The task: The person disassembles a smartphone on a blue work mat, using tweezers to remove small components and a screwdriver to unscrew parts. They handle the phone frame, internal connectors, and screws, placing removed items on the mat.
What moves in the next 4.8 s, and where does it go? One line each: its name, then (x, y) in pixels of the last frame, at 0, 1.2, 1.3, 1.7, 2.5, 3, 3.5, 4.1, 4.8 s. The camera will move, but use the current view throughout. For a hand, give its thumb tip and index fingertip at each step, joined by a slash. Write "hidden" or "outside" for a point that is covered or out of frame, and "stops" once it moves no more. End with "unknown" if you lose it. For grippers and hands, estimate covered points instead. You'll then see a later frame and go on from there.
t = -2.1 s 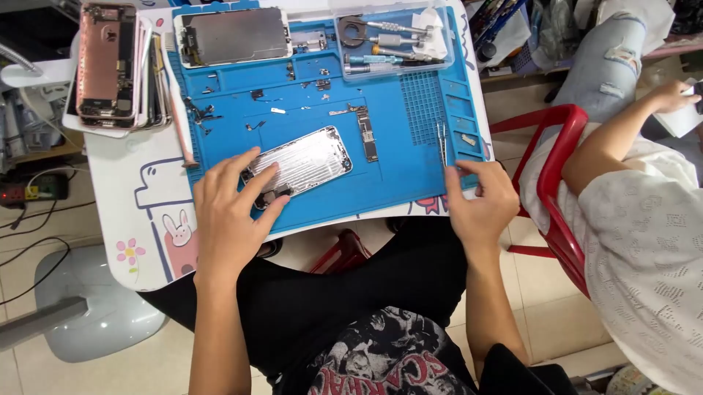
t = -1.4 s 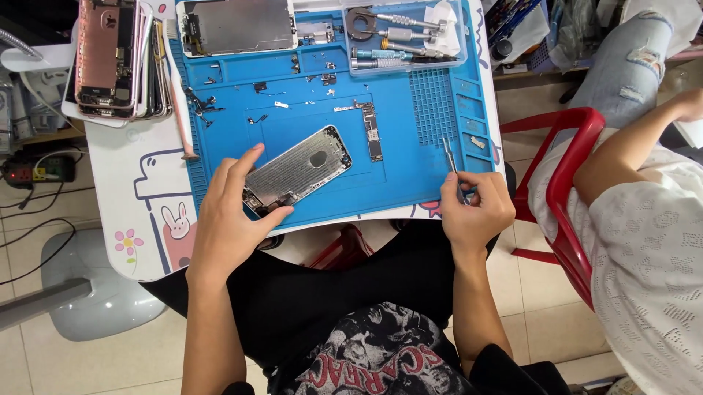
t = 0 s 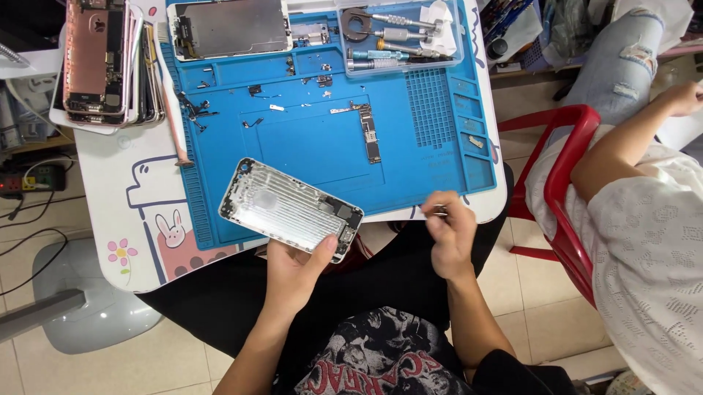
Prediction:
silver phone back housing: (291, 208) (300, 173) (303, 175) stops
curved metal tweezers: (440, 212) (434, 175) (439, 174) (431, 158) (410, 163) (408, 167) (395, 123) (326, 141) (339, 146)
left hand: (332, 245)/(312, 214) (265, 190)/(245, 153) (270, 189)/(252, 154) (270, 182)/(244, 153) (168, 97)/(186, 98) (175, 84)/(191, 98) (198, 75)/(193, 69) (300, 117)/(304, 122) (307, 133)/(310, 131)
right hand: (432, 216)/(421, 211) (418, 172)/(410, 158) (421, 170)/(411, 157) (438, 162)/(417, 154) (412, 167)/(403, 159) (409, 171)/(402, 164) (396, 127)/(390, 127) (310, 125)/(294, 115) (324, 115)/(313, 127)

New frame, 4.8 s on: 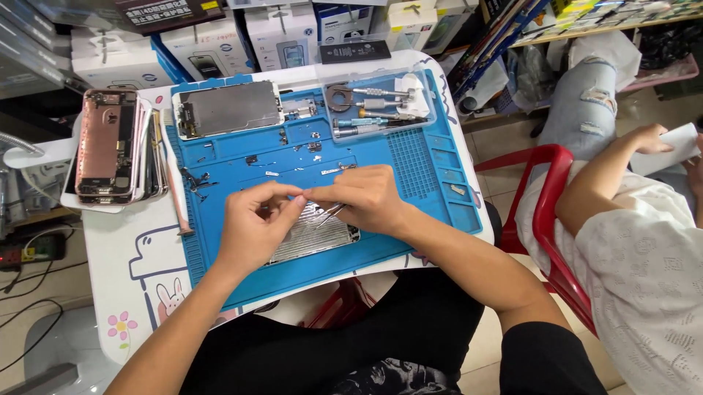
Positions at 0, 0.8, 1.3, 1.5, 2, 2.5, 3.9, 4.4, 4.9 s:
silver phone back housing: (308, 234) (308, 234) (308, 234) (308, 234) (304, 228) (304, 225) (296, 224) stops
curved metal tweezers: (333, 211) (331, 220) (338, 214) (329, 221) (308, 250) (300, 263) (297, 268) (302, 247) (309, 200)
left hand: (303, 200)/(306, 197) (290, 205)/(291, 206) (293, 216)/(289, 192) (289, 273)/(265, 188) (280, 265)/(267, 206) (281, 263)/(266, 205) (279, 258)/(260, 213) stops
right hand: (318, 183)/(309, 196) (307, 194)/(304, 208) (311, 200)/(305, 199) (305, 212)/(307, 217) (298, 243)/(300, 247) (311, 235)/(294, 247) (286, 254)/(301, 246) (306, 244)/(296, 230) (318, 200)/(316, 199)

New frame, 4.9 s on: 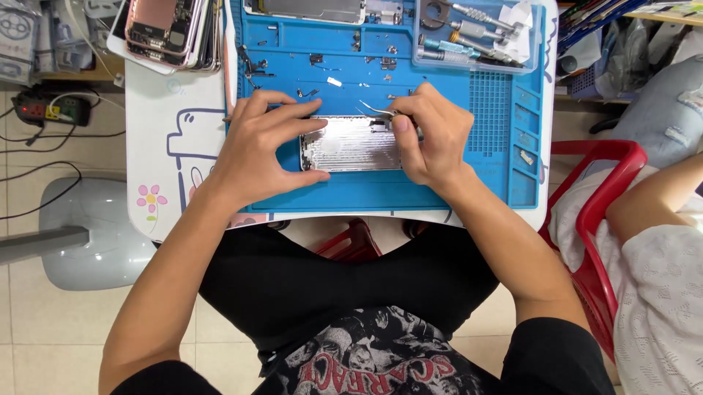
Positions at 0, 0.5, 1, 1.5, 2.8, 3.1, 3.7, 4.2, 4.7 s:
curved metal tweezers: (387, 113) (387, 109) (409, 98) (410, 130) (400, 128) (399, 129) (391, 139) stops
left hand: (329, 176)/(323, 121) (228, 33)/(239, 50) (293, 37)/(288, 37) (371, 111)/(375, 111) (372, 113)/(374, 109) stops
right hand: (401, 114)/(391, 116) (396, 110)/(393, 113) (413, 102)/(410, 102) (389, 115)/(388, 108) (390, 107)/(386, 104) (387, 109)/(386, 105) (383, 116)/(384, 114) (388, 115)/(386, 118) (386, 114)/(377, 115)

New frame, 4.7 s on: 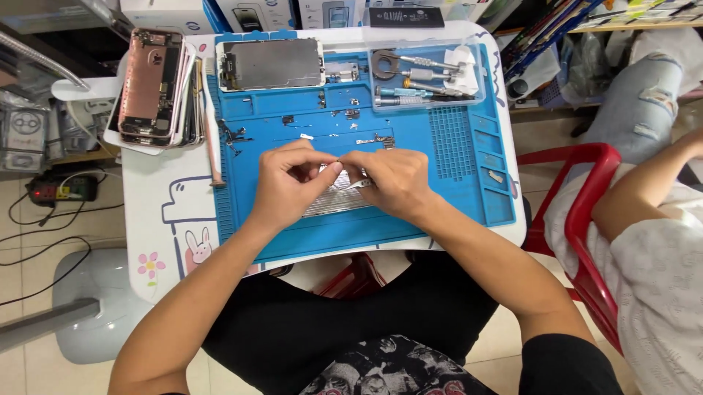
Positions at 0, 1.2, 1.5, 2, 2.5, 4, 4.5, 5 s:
silver phone back housing: (333, 194) (332, 189) (332, 187) (329, 189) (343, 153) (360, 146) stops
curved metal tweezers: (358, 184) (355, 191) (355, 191) (345, 193) (347, 192) (332, 195) stops
left hand: (338, 165)/(340, 161) (301, 224)/(299, 173) (304, 224)/(307, 147) (310, 201)/(321, 175) (310, 146)/(317, 124) (326, 144)/(331, 124) stops
right hand: (353, 161)/(344, 163) (347, 187)/(345, 184) (354, 189)/(343, 186) (348, 189)/(334, 184) (345, 176)/(332, 184) (350, 176)/(335, 182) (359, 169)/(336, 179) (358, 176)/(339, 182)

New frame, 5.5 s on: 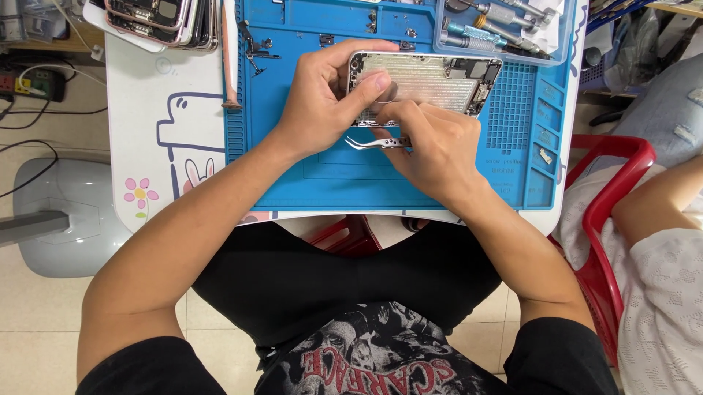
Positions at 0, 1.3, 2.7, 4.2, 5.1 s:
silver phone back housing: (423, 89) (396, 82) (357, 144) stops
curved metal tweezers: (378, 143) (512, 86) (412, 120) (426, 122) (423, 123)
small black flex cable: hidden hidden (265, 56) (265, 56) (257, 26)
left hand: (386, 78)/(397, 53) (367, 69)/(373, 37) (282, 77)/(282, 79) (238, 34)/(246, 40) outside/(241, 14)
right hand: (383, 115)/(386, 120) (487, 60)/(497, 38) (425, 113)/(410, 115) (417, 104)/(413, 105) (412, 105)/(410, 106)

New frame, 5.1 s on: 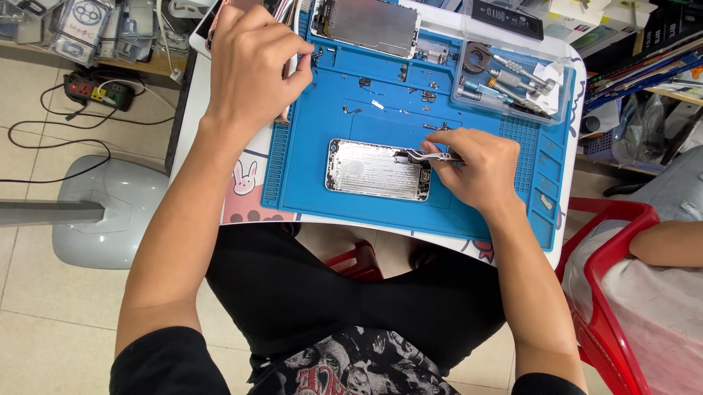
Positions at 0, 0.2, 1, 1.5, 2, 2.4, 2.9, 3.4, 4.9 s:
curved metal tweezers: (436, 157) (435, 158) (452, 143) (442, 139) (355, 88) (352, 98) (359, 94) (370, 79) (360, 79)
small black flex cable: (316, 66) (316, 61) (320, 64) (315, 65) (319, 66) (329, 79) (338, 83) (337, 82) (322, 73)
left hand: (301, 47)/(306, 57) (303, 51)/(308, 55) (307, 64)/(312, 62) (300, 60)/(304, 58) (305, 67)/(310, 63) (316, 76)/(321, 72) (326, 86)/(330, 82) (322, 79)/(328, 78) (303, 61)/(310, 57)
right hand: (428, 140)/(427, 142) (427, 142)/(425, 143) (435, 129)/(436, 130) (422, 130)/(420, 132) (322, 95)/(346, 105) (335, 102)/(338, 106) (334, 95)/(345, 104) (338, 85)/(343, 94) (340, 82)/(332, 91)

